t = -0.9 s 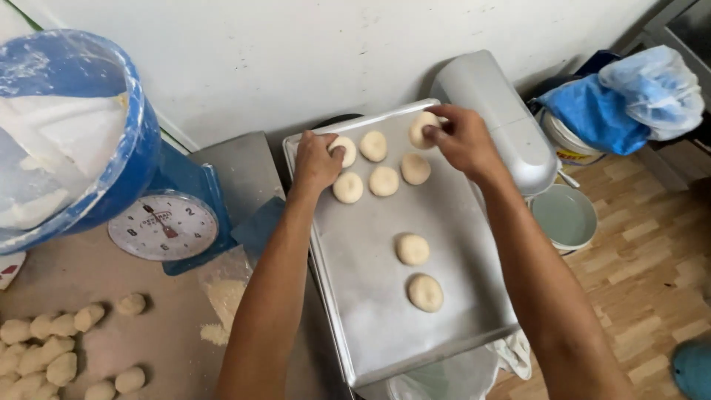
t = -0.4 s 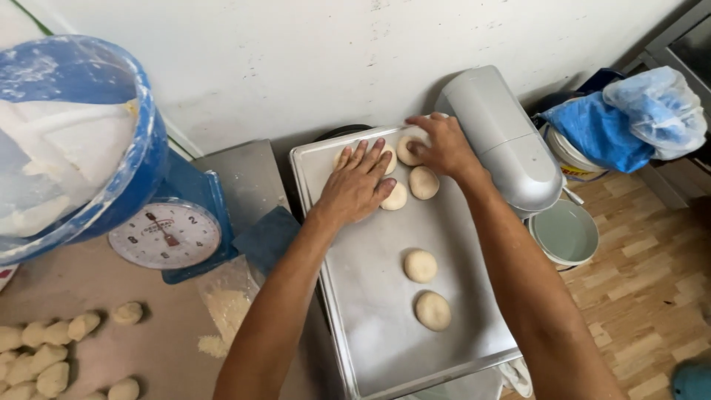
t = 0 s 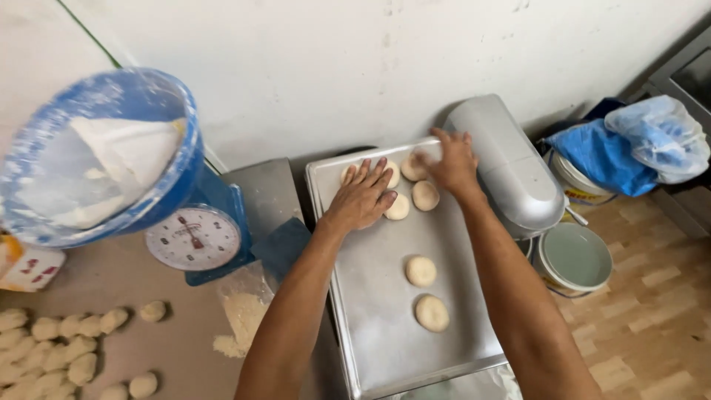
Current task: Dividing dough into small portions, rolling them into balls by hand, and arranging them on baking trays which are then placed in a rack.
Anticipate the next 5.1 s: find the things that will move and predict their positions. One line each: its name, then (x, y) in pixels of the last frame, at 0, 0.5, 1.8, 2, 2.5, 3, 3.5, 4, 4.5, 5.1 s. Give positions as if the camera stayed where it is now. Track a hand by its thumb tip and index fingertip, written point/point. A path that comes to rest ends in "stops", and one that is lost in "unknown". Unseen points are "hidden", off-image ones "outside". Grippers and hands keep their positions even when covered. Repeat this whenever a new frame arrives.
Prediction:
round dough ball: hidden hidden outside (239, 371) outside outside outside outside (390, 286) (388, 277)
round dough ball: hidden hidden (263, 379) outside outside outside outside outside (470, 255) (454, 269)
left hand: (393, 194)/(390, 171) outside outside (234, 397)/(224, 374) outside/(250, 397) outside (265, 399)/(256, 383) outside (386, 288)/(377, 275) (381, 271)/(367, 258)
right hand: (420, 156)/(431, 130) (500, 254)/(487, 239) (252, 394)/(257, 386) outside outside outside outside outside (469, 263)/(479, 248) (462, 268)/(470, 240)

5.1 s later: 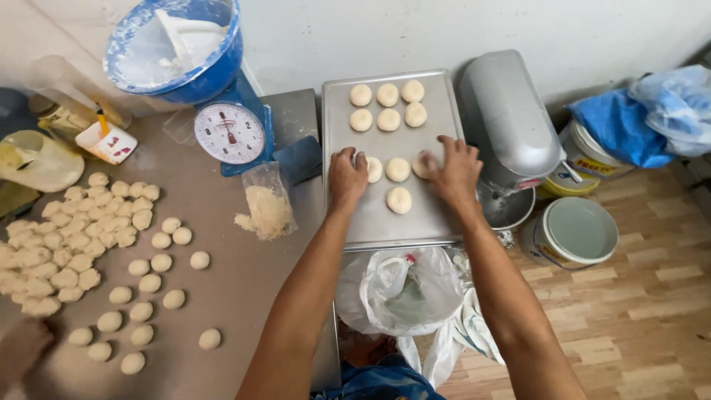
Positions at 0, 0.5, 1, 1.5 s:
left hand: (364, 158)/(356, 149) (366, 184)/(363, 165) (212, 341)/(200, 325) (200, 347)/(192, 334)
right hand: (426, 159)/(437, 139) (429, 172)/(429, 157) (231, 290)/(223, 272) (194, 275)/(191, 269)

